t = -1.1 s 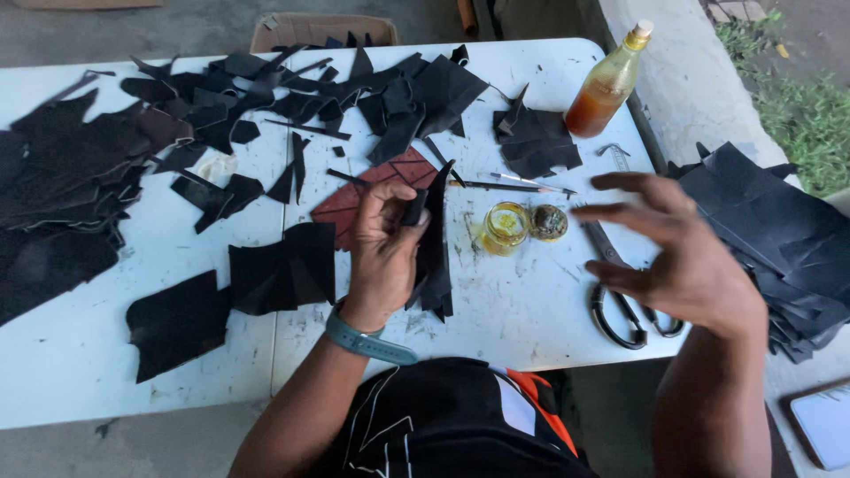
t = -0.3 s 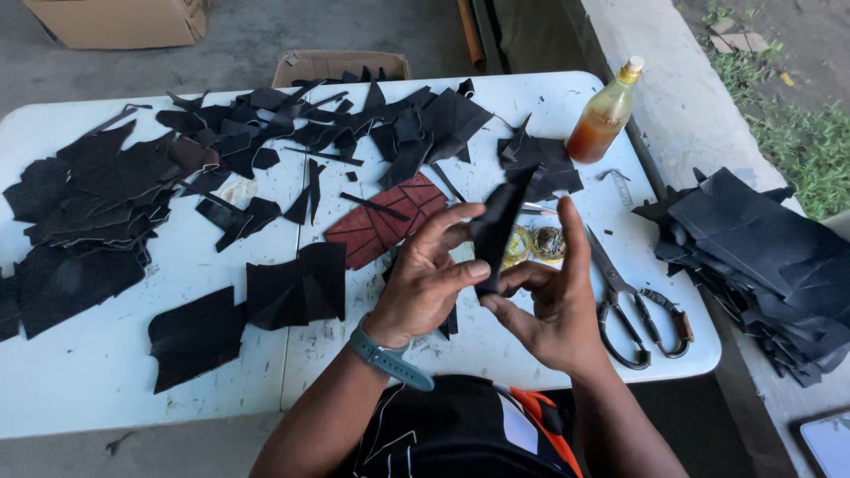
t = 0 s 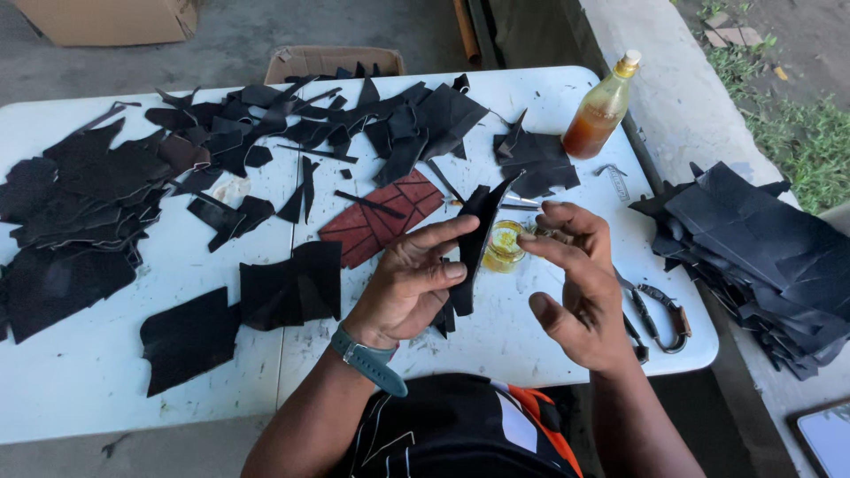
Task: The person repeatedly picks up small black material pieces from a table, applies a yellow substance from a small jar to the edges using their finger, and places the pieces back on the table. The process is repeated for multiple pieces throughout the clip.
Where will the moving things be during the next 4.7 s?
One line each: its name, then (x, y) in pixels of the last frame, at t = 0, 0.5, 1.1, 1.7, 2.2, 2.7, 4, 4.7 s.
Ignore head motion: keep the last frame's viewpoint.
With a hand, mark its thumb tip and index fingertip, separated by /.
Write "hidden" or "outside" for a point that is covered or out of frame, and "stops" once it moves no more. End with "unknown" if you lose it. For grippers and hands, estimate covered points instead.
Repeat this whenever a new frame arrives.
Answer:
black leather piece with pointed tip: (479, 239) (479, 242) (463, 235) (429, 215) (461, 214) (424, 188) (459, 229) (468, 244)
left hand: (461, 269)/(472, 221) (460, 276)/(473, 232) (442, 271)/(453, 222) (412, 269)/(418, 219) (448, 264)/(450, 220) (416, 256)/(414, 210) (438, 275)/(449, 233) (447, 281)/(457, 239)
right hand: (533, 301)/(524, 247) (519, 300)/(504, 244) (512, 304)/(504, 261) (535, 272)/(503, 257) (503, 327)/(477, 271) (513, 272)/(504, 244) (492, 279)/(468, 231) (504, 311)/(480, 275)

